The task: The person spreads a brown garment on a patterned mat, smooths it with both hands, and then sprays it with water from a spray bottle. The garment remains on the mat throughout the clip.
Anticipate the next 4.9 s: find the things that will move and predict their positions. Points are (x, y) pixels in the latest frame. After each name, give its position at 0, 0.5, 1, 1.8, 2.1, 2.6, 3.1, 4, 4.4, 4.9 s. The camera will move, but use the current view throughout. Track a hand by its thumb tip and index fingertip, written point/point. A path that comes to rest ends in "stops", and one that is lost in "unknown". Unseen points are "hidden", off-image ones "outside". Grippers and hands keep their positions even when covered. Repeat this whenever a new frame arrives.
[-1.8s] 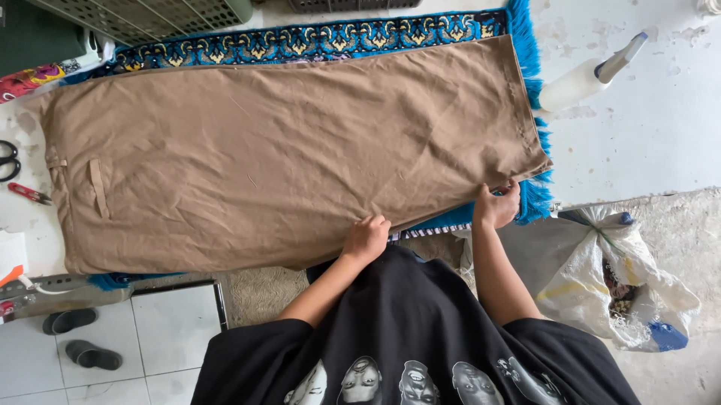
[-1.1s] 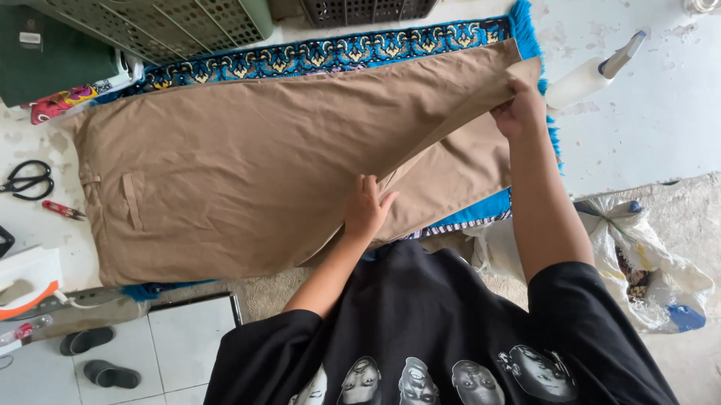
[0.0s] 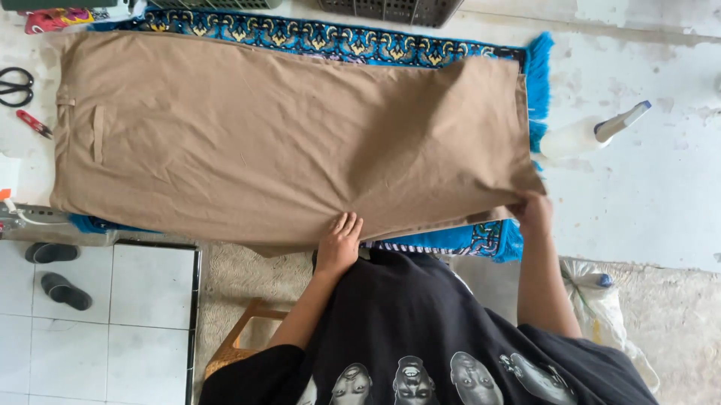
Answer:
brown trousers: (291, 144) (294, 145) (293, 147) (286, 152) (290, 158) (284, 152) stops
white spray bottle: (586, 135) (586, 135) (586, 135) (586, 135) (586, 135) (586, 135) (586, 135) (440, 258) (407, 275) (354, 289)
left hand: (357, 240)/(361, 219) (359, 245)/(367, 227) (356, 249)/(366, 233) (403, 221)/(412, 201) (409, 220)/(420, 205) (367, 199)/(355, 176) (334, 235)/(319, 213) (210, 244)/(240, 250) (198, 232)/(211, 233) (206, 234)/(204, 241)
right hand: (516, 187)/(518, 187) (523, 207)/(552, 193) (454, 137)/(442, 121) (411, 162)/(401, 138) (467, 100)/(470, 78) (496, 172)/(520, 149) (543, 164)/(617, 156) (430, 247)/(443, 235) (404, 259)/(419, 249) (347, 275)/(363, 266)

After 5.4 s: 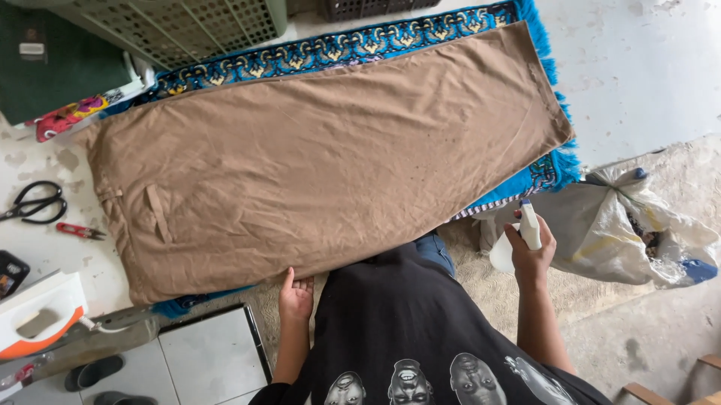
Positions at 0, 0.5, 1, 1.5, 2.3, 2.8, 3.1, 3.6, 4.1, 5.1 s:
white spray bottle: (516, 239) (546, 203) (566, 170) (578, 165) (550, 222) (504, 224) (501, 206) (448, 221) (423, 247) (445, 251)
left hand: (291, 264)/(295, 265) (302, 255)/(304, 269) (346, 239)/(344, 253) (358, 262)/(353, 256) (361, 261)/(356, 266) (363, 268)/(356, 279) (335, 260)/(328, 260) (304, 265)/(305, 266) (303, 266)/(301, 267) (319, 266)/(319, 269)
right hand: (505, 228)/(515, 217) (534, 190)/(544, 184) (551, 161)/(558, 153) (564, 154)/(568, 150) (535, 220)/(540, 210) (488, 219)/(493, 209) (493, 191)/(500, 185) (440, 210)/(448, 198) (416, 227)/(420, 212) (441, 237)/(446, 225)

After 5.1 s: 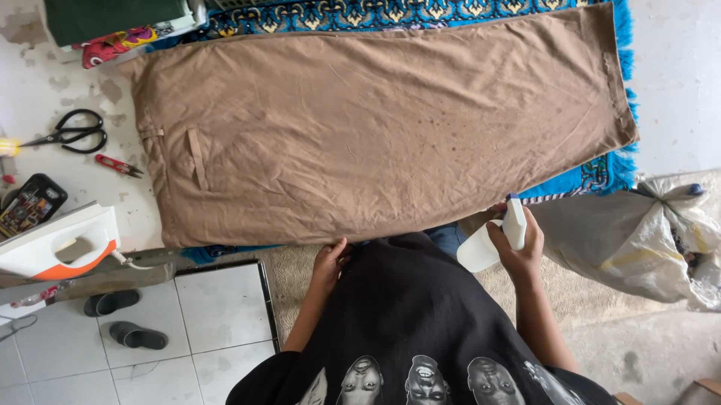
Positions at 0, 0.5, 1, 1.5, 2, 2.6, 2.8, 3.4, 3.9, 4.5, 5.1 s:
white spray bottle: (492, 240) (531, 272) (576, 266) (600, 259) (591, 252) (596, 258) (596, 261) (535, 275) (472, 274) (363, 264) (326, 278)
left hand: (348, 236)/(345, 238) (364, 236)/(361, 239) (364, 235)/(363, 245) (366, 237)/(360, 240) (368, 236)/(362, 241) (368, 234)/(362, 241) (368, 235)/(362, 239) (371, 240)/(368, 242) (340, 241)/(337, 242) (204, 246)/(206, 247) (183, 243)/(188, 247)
right hand: (488, 225)/(496, 212) (530, 257)/(532, 248) (594, 246)/(591, 241) (624, 242)/(619, 239) (652, 241)/(630, 224) (635, 239)/(620, 237) (623, 237)/(611, 236) (524, 254)/(524, 260) (479, 263)/(471, 257) (372, 246)/(369, 240) (326, 262)/(322, 258)

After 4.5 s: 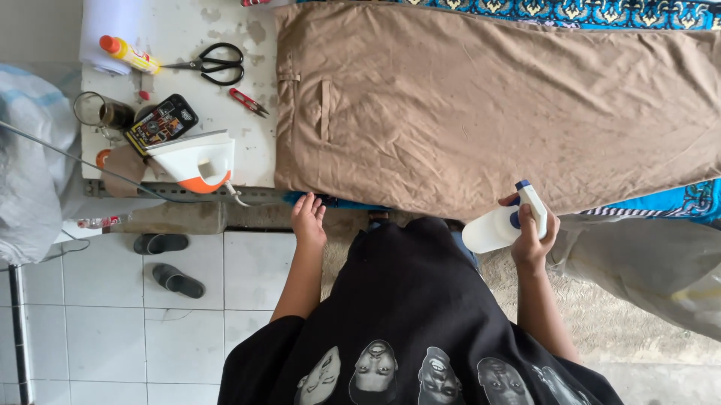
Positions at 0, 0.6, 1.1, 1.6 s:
white spray bottle: (504, 224) (469, 230) (508, 262) (513, 265)
left hand: (312, 192)/(305, 194) (291, 184)/(291, 191) stops
right hand: (523, 206)/(511, 203) (478, 213)/(463, 212) (510, 240)/(507, 240) (536, 264)/(549, 240)

